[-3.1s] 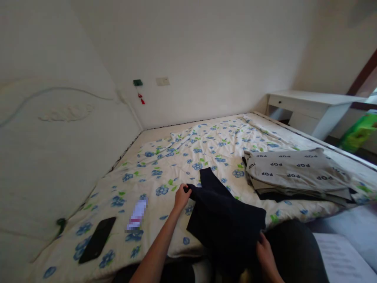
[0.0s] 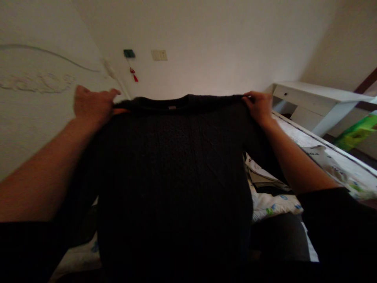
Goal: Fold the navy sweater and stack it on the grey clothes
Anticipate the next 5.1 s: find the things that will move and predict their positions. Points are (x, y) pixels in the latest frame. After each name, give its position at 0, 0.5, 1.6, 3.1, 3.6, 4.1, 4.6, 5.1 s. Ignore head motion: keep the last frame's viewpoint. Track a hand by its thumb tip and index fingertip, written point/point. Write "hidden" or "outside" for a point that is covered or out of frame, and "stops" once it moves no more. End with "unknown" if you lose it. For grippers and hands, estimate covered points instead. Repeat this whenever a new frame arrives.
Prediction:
navy sweater: (175, 185) (189, 197) (187, 199) (191, 199) (190, 199) (189, 197) stops
left hand: (117, 101)/(116, 96) (160, 201)/(156, 191) (136, 229)/(133, 225) (100, 244)/(91, 249) unknown
right hand: (250, 95)/(250, 98) (229, 195)/(229, 196) (261, 198)/(261, 200) (241, 211)/(245, 215) (237, 210)/(245, 212) (244, 201)/(245, 199) (279, 184)/(282, 182) (292, 177)/(290, 173)

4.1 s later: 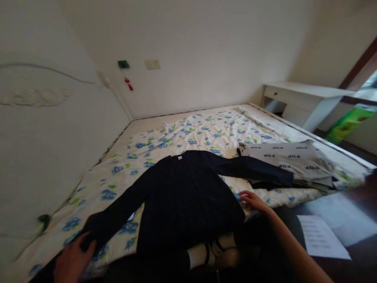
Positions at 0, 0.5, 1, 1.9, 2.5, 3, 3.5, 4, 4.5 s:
right hand: (239, 197)/(241, 196) (272, 178)/(275, 177) (282, 171)/(281, 167) (244, 135)/(244, 130) (205, 192)/(201, 188) (215, 180)/(211, 173) (219, 179)/(217, 174) stops

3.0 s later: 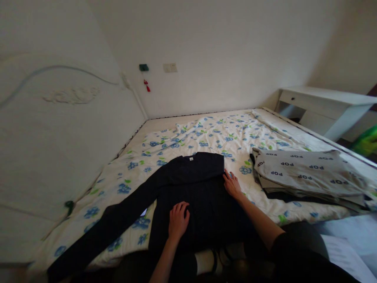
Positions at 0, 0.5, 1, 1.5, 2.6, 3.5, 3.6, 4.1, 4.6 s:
left hand: (186, 210)/(190, 205) (186, 210)/(188, 203) (172, 197)/(172, 188) (171, 199)/(170, 193) (173, 201)/(171, 189) (173, 197)/(171, 188) stops
right hand: (227, 183)/(223, 176) (231, 182)/(229, 177) (232, 182)/(230, 177) (232, 182)/(231, 177) (228, 155)/(229, 156) (230, 173)/(230, 169) (231, 173)/(230, 169) (232, 173)/(227, 165) (229, 159)/(230, 163)

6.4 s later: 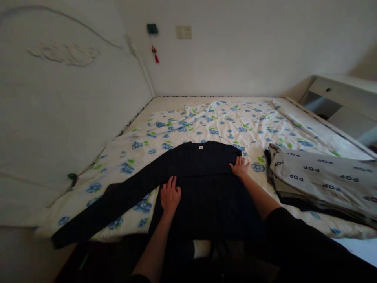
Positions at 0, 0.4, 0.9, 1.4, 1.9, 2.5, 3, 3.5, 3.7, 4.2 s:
left hand: (176, 187)/(176, 177) (177, 189)/(176, 179) (86, 263)/(89, 251) (49, 263)/(60, 245) (102, 123)/(101, 113) (181, 181)/(184, 171) (174, 183)/(173, 174) (173, 183)/(172, 174) stops
right hand: (230, 163)/(237, 157) (229, 190)/(231, 179) (231, 197)/(233, 185) (230, 195)/(232, 184) (229, 193)/(231, 182) (228, 192)/(231, 185) (243, 164)/(238, 159) (240, 162)/(240, 162) (236, 162)/(239, 159) (237, 159)/(239, 158)

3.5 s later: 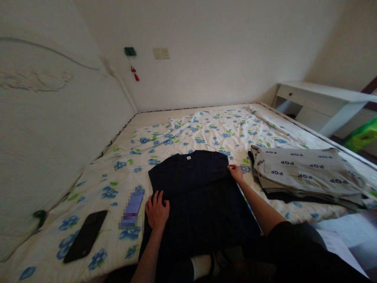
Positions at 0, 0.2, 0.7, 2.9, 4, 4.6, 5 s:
navy sweater: (195, 200) (196, 200) (200, 202) (192, 201) (200, 213) (200, 185) (200, 187)
left hand: (164, 200)/(162, 191) (164, 201)/(162, 191) (164, 202)/(162, 193) (162, 166)/(161, 165) (165, 207)/(161, 208) unknown
right hand: (229, 168)/(229, 167) (225, 168)/(227, 165) (226, 164)/(228, 164) (220, 154)/(223, 154) (238, 195)/(240, 193) (240, 168)/(243, 168) (240, 201)/(243, 202)

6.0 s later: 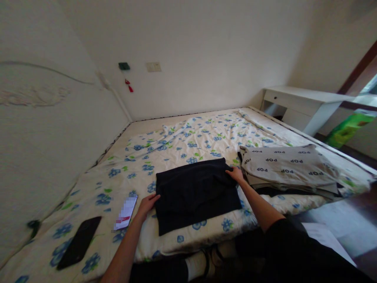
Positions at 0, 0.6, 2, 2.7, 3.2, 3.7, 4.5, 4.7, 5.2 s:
left hand: (163, 195)/(160, 195) (178, 207)/(168, 209) (168, 225)/(165, 219) (162, 231)/(155, 234) (158, 191)/(155, 190) (160, 174)/(158, 176) (168, 207)/(162, 198) stops
right hand: (224, 171)/(227, 169) (222, 177)/(226, 173) (240, 201)/(240, 194) (242, 200)/(246, 202) (247, 192)/(247, 191) (245, 191)/(244, 190) (230, 166)/(231, 165) (222, 165)/(223, 167) (223, 158)/(224, 161)

